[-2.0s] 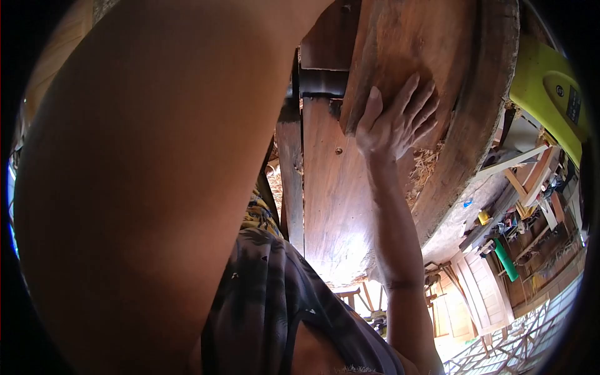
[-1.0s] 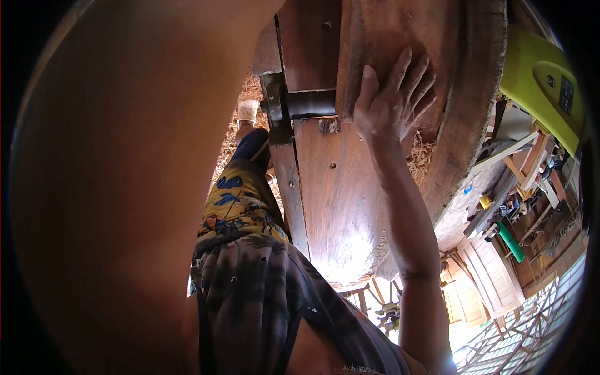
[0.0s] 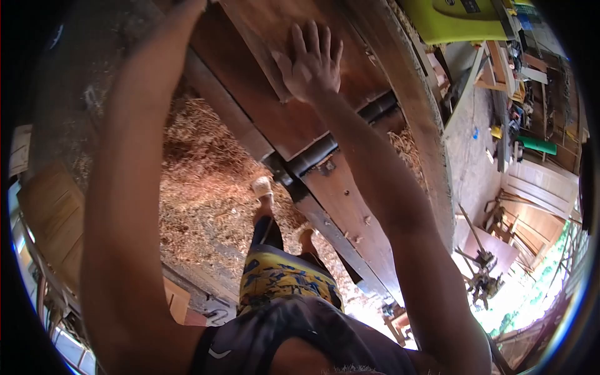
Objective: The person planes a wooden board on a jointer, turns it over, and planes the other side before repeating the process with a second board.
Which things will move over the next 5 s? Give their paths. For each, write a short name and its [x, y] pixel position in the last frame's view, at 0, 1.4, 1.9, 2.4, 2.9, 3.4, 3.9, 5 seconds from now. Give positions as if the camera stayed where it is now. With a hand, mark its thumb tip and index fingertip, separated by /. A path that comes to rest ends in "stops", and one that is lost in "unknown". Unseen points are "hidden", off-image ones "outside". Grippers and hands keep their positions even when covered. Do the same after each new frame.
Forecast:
reddish-brown wooden board: [277, 14] [331, 176] [388, 283] [404, 278] [406, 279] [381, 296] [378, 272] [389, 240]
left hand: outside [353, 273]/[345, 264] [400, 278]/[401, 262] [425, 250]/[419, 227] [428, 250]/[420, 229] [359, 279]/[340, 277] [344, 241]/[334, 228] [380, 213]/[373, 199]
right hand: [274, 53]/[300, 23] [379, 247]/[352, 249] [412, 288]/[398, 285] [435, 284]/[425, 280] [435, 286]/[426, 282] [397, 307]/[398, 301] [385, 301]/[391, 293] [378, 284]/[390, 269]

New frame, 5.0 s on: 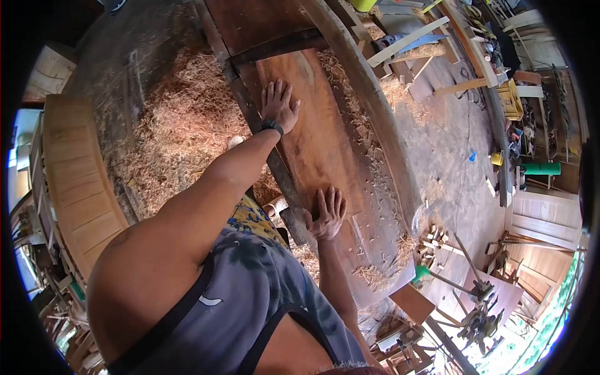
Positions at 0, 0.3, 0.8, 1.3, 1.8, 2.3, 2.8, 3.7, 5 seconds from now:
reddish-brown wooden board: [309, 133] [314, 120] [314, 111] [312, 106] [309, 99] [306, 90] [302, 83] [291, 67] [274, 45]
left hand: [298, 100]/[289, 83] [300, 86]/[292, 70] [305, 76]/[298, 61] [304, 75]/[298, 60] [302, 70]/[295, 55] [293, 62]/[292, 50] [289, 56]/[289, 45] [279, 39]/[281, 29] [267, 17]/[267, 9]
right hand: [303, 210]/[320, 190] [302, 194]/[319, 175] [294, 185]/[316, 166] [294, 180]/[316, 162] [294, 174]/[314, 156] [291, 165]/[310, 148] [287, 157]/[306, 139] [277, 134]/[295, 117] [266, 99]/[282, 83]

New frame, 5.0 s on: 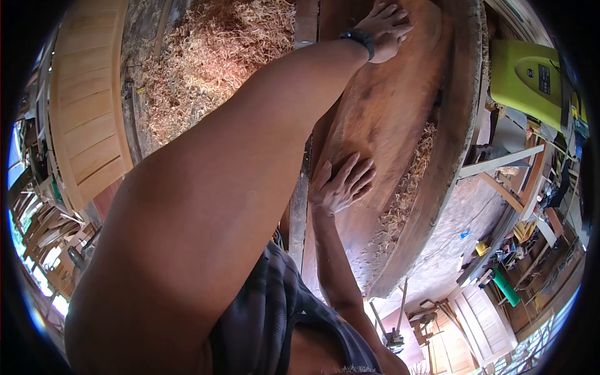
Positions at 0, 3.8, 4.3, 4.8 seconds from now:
reddish-brown wooden board: [384, 94] hidden hidden outside

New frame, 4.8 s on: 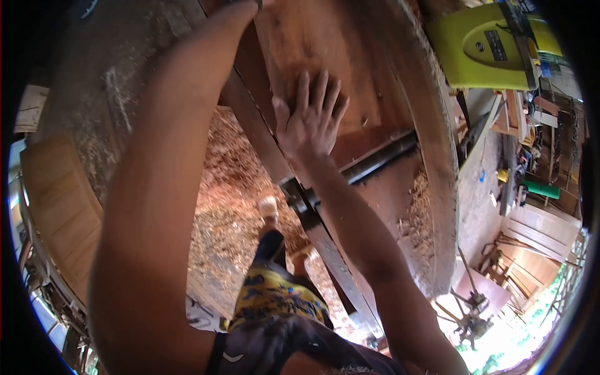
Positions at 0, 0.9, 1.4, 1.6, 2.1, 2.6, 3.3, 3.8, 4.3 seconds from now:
reddish-brown wooden board: [309, 37] [252, 72] [319, 177] [339, 225] [372, 291] [401, 316] [400, 314] [400, 309] [384, 320]
left hand: outside [192, 143]/[187, 146] [332, 298]/[320, 288] [346, 312]/[335, 303] [381, 320]/[371, 294] [428, 297]/[425, 272] [429, 281]/[429, 253] [424, 280]/[424, 253] [393, 318]/[389, 299]
right hand: [267, 100]/[301, 71] [210, 211]/[205, 212] [363, 269]/[332, 263] [382, 294]/[356, 290] [394, 334]/[381, 335] [418, 328]/[405, 324] [418, 328]/[406, 323] [404, 325]/[396, 321] [392, 325]/[384, 323]

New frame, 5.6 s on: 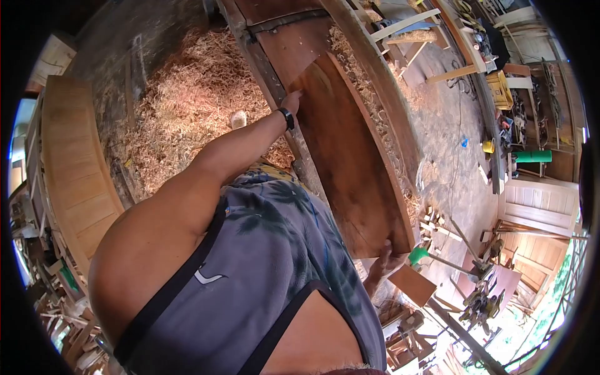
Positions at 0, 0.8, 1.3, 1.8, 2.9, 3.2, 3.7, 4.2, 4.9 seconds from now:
reddish-brown wooden board: [352, 159] [326, 117] [328, 110] [321, 93] [313, 114] [322, 106] [315, 86] [311, 68] [306, 49]
left hand: [303, 89]/[310, 94] [339, 101]/[309, 93] [340, 90]/[296, 77] [337, 91]/[292, 69] [309, 104]/[319, 101] [326, 108]/[340, 95] [342, 110]/[304, 97] [333, 91]/[303, 80] [329, 72]/[301, 62]
right hand: [390, 240]/[403, 232] [346, 201]/[367, 191] [350, 198]/[369, 164] [324, 185]/[346, 150] [356, 192]/[369, 156] [350, 194]/[368, 167] [334, 176]/[351, 148] [328, 151]/[347, 123] [323, 129]/[339, 100]

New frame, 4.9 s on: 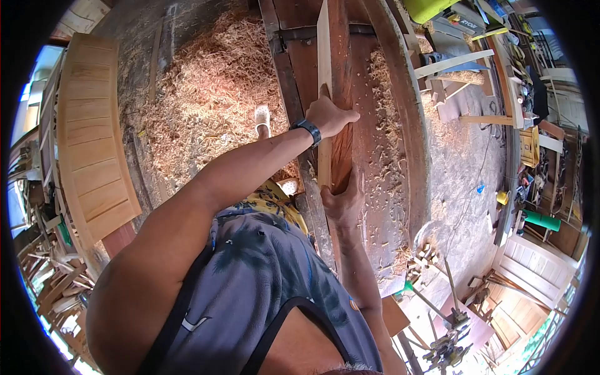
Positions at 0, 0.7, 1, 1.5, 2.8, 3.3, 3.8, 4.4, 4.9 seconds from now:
reddish-brown wooden board: [335, 84] [333, 57] [331, 38] [327, 12] hidden hidden hidden [297, 21] [335, 131]
left hand: [355, 118]/[327, 94] [355, 84]/[329, 74] [353, 64]/[330, 61] [345, 26]/[322, 24] unknown
right hand: [330, 185]/[356, 158] [329, 153]/[357, 127] [330, 129]/[356, 103] [326, 78]/[348, 54] unknown

